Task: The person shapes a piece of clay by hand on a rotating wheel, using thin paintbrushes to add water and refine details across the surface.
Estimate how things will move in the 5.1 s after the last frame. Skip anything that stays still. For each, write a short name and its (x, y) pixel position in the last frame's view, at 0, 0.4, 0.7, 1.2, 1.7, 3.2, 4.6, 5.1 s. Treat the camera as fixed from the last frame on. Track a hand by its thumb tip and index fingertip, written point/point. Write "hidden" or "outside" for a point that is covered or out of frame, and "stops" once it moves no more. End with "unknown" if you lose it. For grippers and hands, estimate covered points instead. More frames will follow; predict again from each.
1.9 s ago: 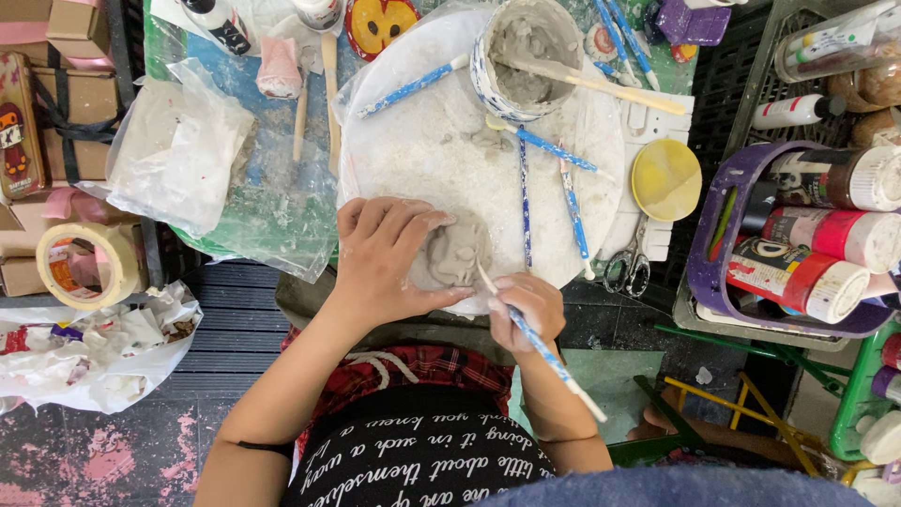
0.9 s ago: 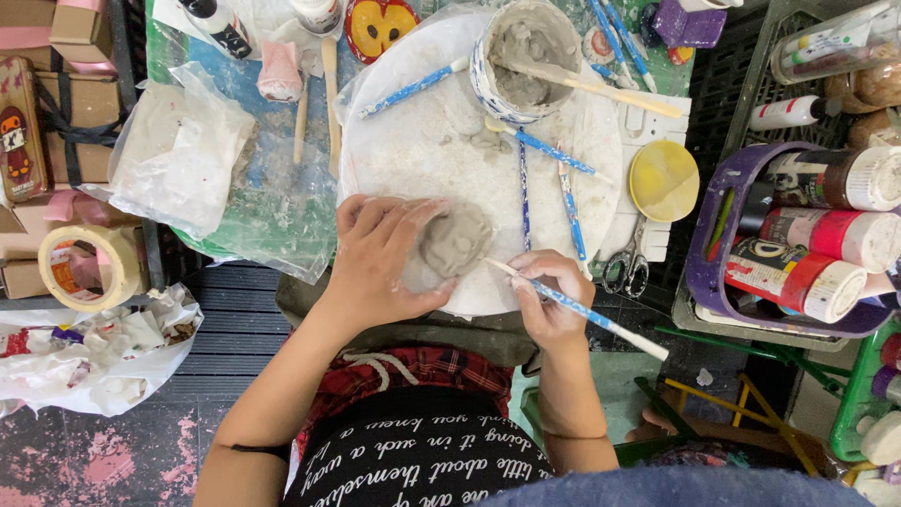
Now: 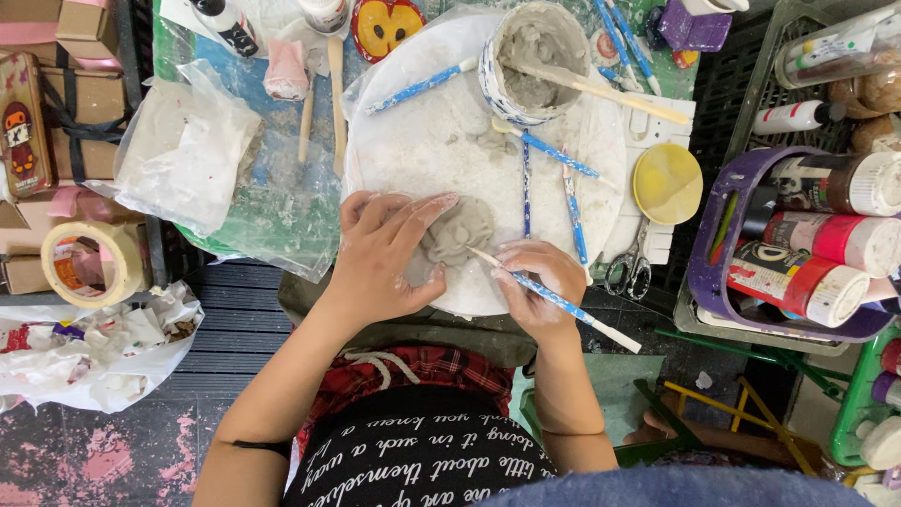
blue and white sculpting tool: (555, 299) (565, 294) (560, 297) (577, 291) (598, 304) (561, 335) (566, 327) (520, 283)
round sculpted clay piece: (458, 231) (459, 229) (458, 230) (453, 231) (446, 247) (469, 261) (463, 264) (456, 290)
left hand: (438, 270)/(446, 200) (438, 270)/(448, 200) (437, 273)/(448, 201) (438, 270)/(447, 201) (461, 290)/(438, 211) (477, 295)/(465, 214) (458, 304)/(469, 217) (427, 196)/(434, 159)
right hand: (493, 264)/(512, 262) (504, 263)/(519, 259) (497, 264)/(516, 261) (514, 263)/(532, 258) (543, 267)/(553, 264) (506, 294)/(514, 288) (539, 268)/(539, 257) (539, 222)/(509, 184)

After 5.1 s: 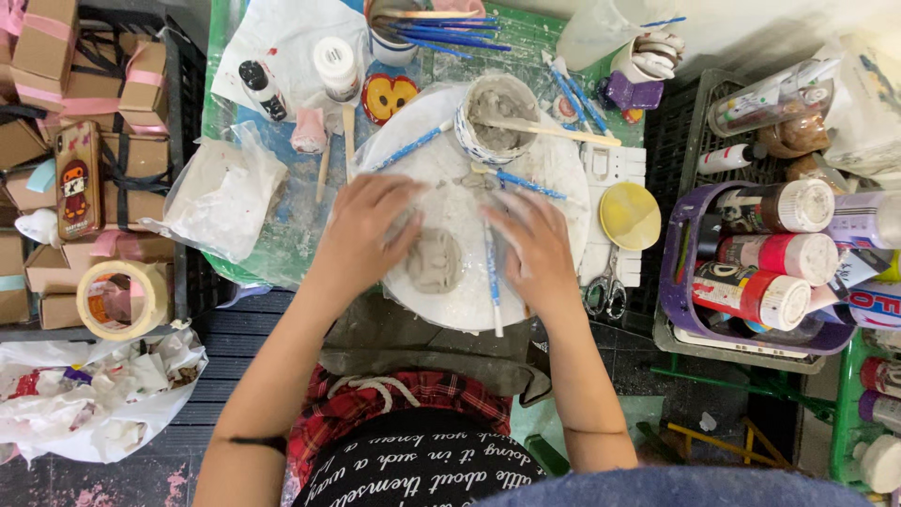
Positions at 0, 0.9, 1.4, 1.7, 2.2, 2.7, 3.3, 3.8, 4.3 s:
blue and white sculpting tool: (493, 275) (493, 275) (493, 275) (493, 275) (493, 275) (490, 246) (488, 269) (530, 259) (587, 223)
left hand: (418, 221)/(423, 189) (450, 188)/(453, 173) (450, 197)/(461, 176) (454, 199)/(456, 187) (437, 184)/(436, 174) (420, 214)/(422, 188) (456, 243)/(457, 234) (451, 211)/(456, 198) (442, 188)/(437, 171)
right hand: (513, 241)/(485, 208) (490, 198)/(490, 184) (474, 205)/(482, 174) (472, 201)/(477, 177) (545, 168)/(554, 158) (484, 260)/(502, 257) (492, 291)/(506, 277) (535, 266)/(527, 258) (576, 231)/(586, 219)

